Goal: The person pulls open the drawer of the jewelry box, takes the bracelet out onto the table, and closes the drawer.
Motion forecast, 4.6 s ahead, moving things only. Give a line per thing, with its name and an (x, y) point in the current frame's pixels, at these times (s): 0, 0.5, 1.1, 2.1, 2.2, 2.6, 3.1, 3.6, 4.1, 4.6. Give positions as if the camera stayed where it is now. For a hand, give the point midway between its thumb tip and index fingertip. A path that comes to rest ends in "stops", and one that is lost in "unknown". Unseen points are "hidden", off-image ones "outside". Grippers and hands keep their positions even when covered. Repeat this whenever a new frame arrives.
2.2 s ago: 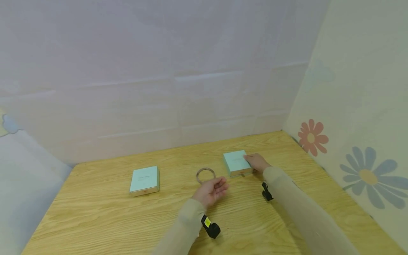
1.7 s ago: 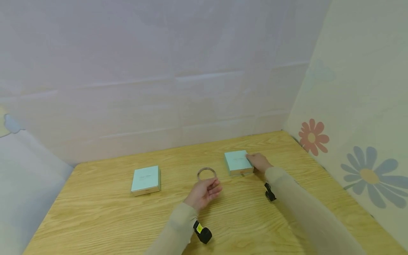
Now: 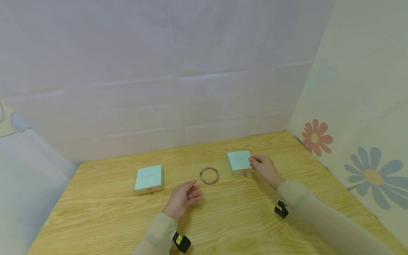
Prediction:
left hand: (199, 182) (191, 183) (184, 185) (169, 188) (167, 188) (163, 189) (160, 191) (155, 193) (149, 194) (137, 196)
right hand: (254, 158) (246, 161) (239, 163) (230, 169) (229, 169) (227, 170) (226, 170) (225, 170) (223, 172) (221, 172)

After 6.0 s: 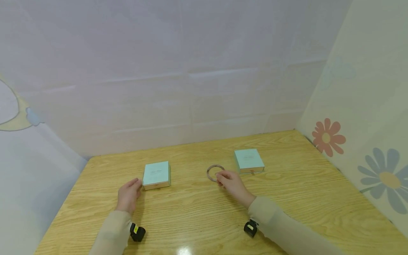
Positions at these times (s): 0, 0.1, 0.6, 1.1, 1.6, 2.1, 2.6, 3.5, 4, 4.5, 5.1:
right hand: (221, 177) (219, 178) (211, 180) (198, 185) (185, 188) (178, 189) (165, 193) (161, 192) (158, 189) (156, 191) (157, 194)

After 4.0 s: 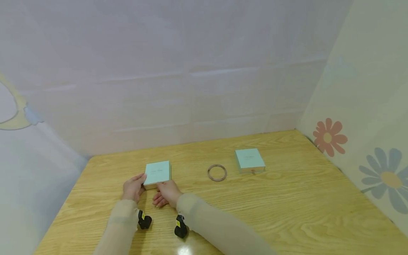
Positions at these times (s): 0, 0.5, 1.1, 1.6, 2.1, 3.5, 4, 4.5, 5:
right hand: (159, 188) (157, 191) (158, 193) (157, 196) (157, 197) (157, 200) (157, 201) stops

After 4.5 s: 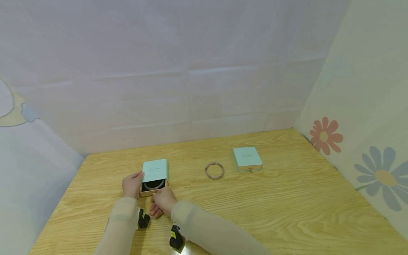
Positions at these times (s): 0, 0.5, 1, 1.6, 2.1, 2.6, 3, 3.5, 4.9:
right hand: (154, 201) (154, 202) (154, 203) (154, 203) (153, 204) (153, 205) (153, 206) (153, 206) (153, 210)

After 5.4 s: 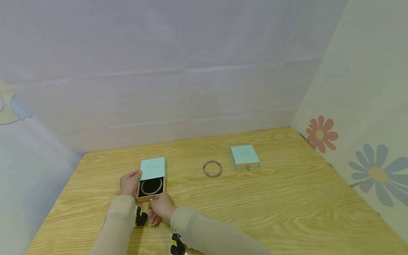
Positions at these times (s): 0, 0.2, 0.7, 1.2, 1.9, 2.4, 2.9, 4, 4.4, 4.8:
right hand: (151, 210) (151, 210) (154, 208) (157, 200) (157, 197) (158, 198) (157, 195) (154, 194) stops

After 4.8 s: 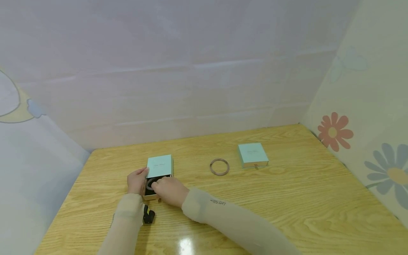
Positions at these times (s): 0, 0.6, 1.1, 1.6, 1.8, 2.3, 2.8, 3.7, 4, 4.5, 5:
mauve bangle bracelet: (155, 184) (157, 182) (158, 180) (161, 181) (163, 179) (168, 176) (172, 173) (176, 172) (178, 171) (181, 171) (184, 171)
right hand: (160, 195) (161, 188) (162, 184) (166, 179) (170, 175) (177, 171) (181, 168) (185, 167) (187, 166) (190, 166) (192, 166)

